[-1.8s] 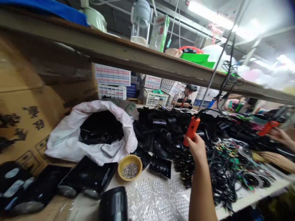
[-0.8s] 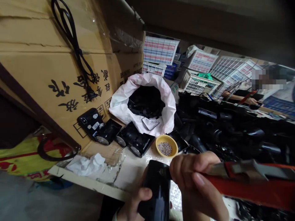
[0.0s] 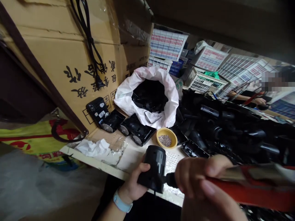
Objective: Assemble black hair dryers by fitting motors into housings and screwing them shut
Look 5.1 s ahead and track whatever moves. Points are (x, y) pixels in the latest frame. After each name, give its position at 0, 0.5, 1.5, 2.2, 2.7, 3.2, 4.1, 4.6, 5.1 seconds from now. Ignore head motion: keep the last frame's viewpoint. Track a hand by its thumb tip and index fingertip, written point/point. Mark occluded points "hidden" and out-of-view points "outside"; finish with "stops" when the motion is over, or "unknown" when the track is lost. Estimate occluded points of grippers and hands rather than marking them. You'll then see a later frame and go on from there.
orange electric screwdriver: (244, 186) (214, 175) (244, 166) (289, 173) (267, 193) (222, 181) (275, 128) stops
black cylindrical housing: (153, 168) (152, 167) (150, 167) (150, 170) (148, 166) (146, 160) (82, 171) (76, 180) (112, 162)
left hand: (150, 164)/(157, 160) (149, 161)/(149, 165) (144, 166)/(157, 164) (142, 165)/(156, 160) (140, 165)/(157, 156) (141, 156)/(152, 156) (67, 164)/(109, 150) (51, 185)/(64, 154) (104, 155)/(108, 149)
right hand: (211, 179)/(215, 173) (171, 188)/(179, 185) (188, 149)/(195, 150) (212, 155)/(220, 148) (190, 171)/(198, 171) (164, 184)/(173, 181) (169, 116)/(170, 117) (144, 115)/(147, 114) unknown

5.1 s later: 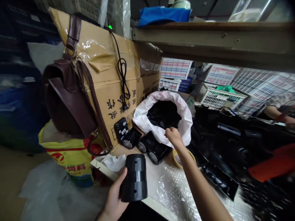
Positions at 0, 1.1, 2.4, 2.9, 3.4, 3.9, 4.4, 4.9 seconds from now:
black cylindrical housing: (135, 177) (143, 180) (147, 179) (132, 174) (125, 177) (125, 177) (131, 173) (146, 174)
black U-shaped bracket: hidden (154, 184) (157, 181) (138, 166) (132, 161) (131, 161) (146, 165) (157, 173)
left hand: (128, 169)/(131, 163) (136, 171)/(134, 160) (145, 174)/(140, 159) (121, 164)/(133, 164) (116, 164)/(136, 166) (117, 164)/(135, 170) (126, 161)/(132, 162) (144, 167)/(134, 157)

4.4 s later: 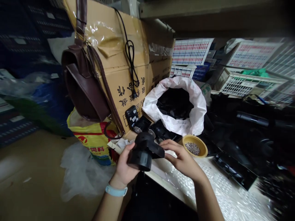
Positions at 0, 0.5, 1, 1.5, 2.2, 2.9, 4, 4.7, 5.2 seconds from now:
orange electric screwdriver: (279, 150) (279, 150) (279, 150) (279, 150) (279, 150) (279, 150) (291, 160) (194, 121) (187, 121)
black cylindrical housing: (141, 153) (155, 155) (156, 155) (157, 154) stops
black U-shaped bracket: (154, 147) (166, 156) (166, 155) (167, 154) hidden hidden (169, 154) hidden hidden
left hand: (136, 143)/(142, 144) (153, 149)/(144, 141) (156, 154)/(155, 151) (159, 155)/(159, 150) (161, 157)/(159, 149) (159, 158)/(157, 153) (159, 156)/(158, 155) (160, 156)/(159, 154) (161, 157)/(160, 150)
right hand: (163, 152)/(159, 151) (190, 146)/(187, 146) (191, 147)/(186, 146) (191, 146)/(187, 146) (161, 150)/(160, 154) (160, 151)/(165, 152) (268, 147)/(275, 142) (173, 127)/(179, 126) (165, 130)/(171, 131)

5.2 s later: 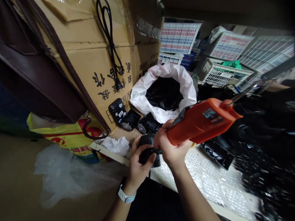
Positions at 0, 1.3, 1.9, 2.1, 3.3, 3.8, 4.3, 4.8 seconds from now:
orange electric screwdriver: (196, 124) outside outside outside outside outside (288, 131) hidden
black cylindrical housing: (149, 151) (144, 154) (151, 152) stops
black U-shaped bracket: hidden (133, 152) (142, 152) stops
left hand: (153, 154)/(151, 147) (129, 150)/(123, 139) (148, 154)/(151, 149) (149, 154)/(150, 151) (149, 156)/(150, 151) (150, 156)/(153, 155) (150, 153)/(153, 154) (150, 152)/(153, 153)
right hand: (158, 129)/(165, 129) (145, 178)/(156, 134) (174, 136)/(172, 135) (180, 138)/(176, 138) (151, 151)/(154, 155) (148, 152)/(161, 147) (244, 135)/outside (198, 132)/(214, 113)

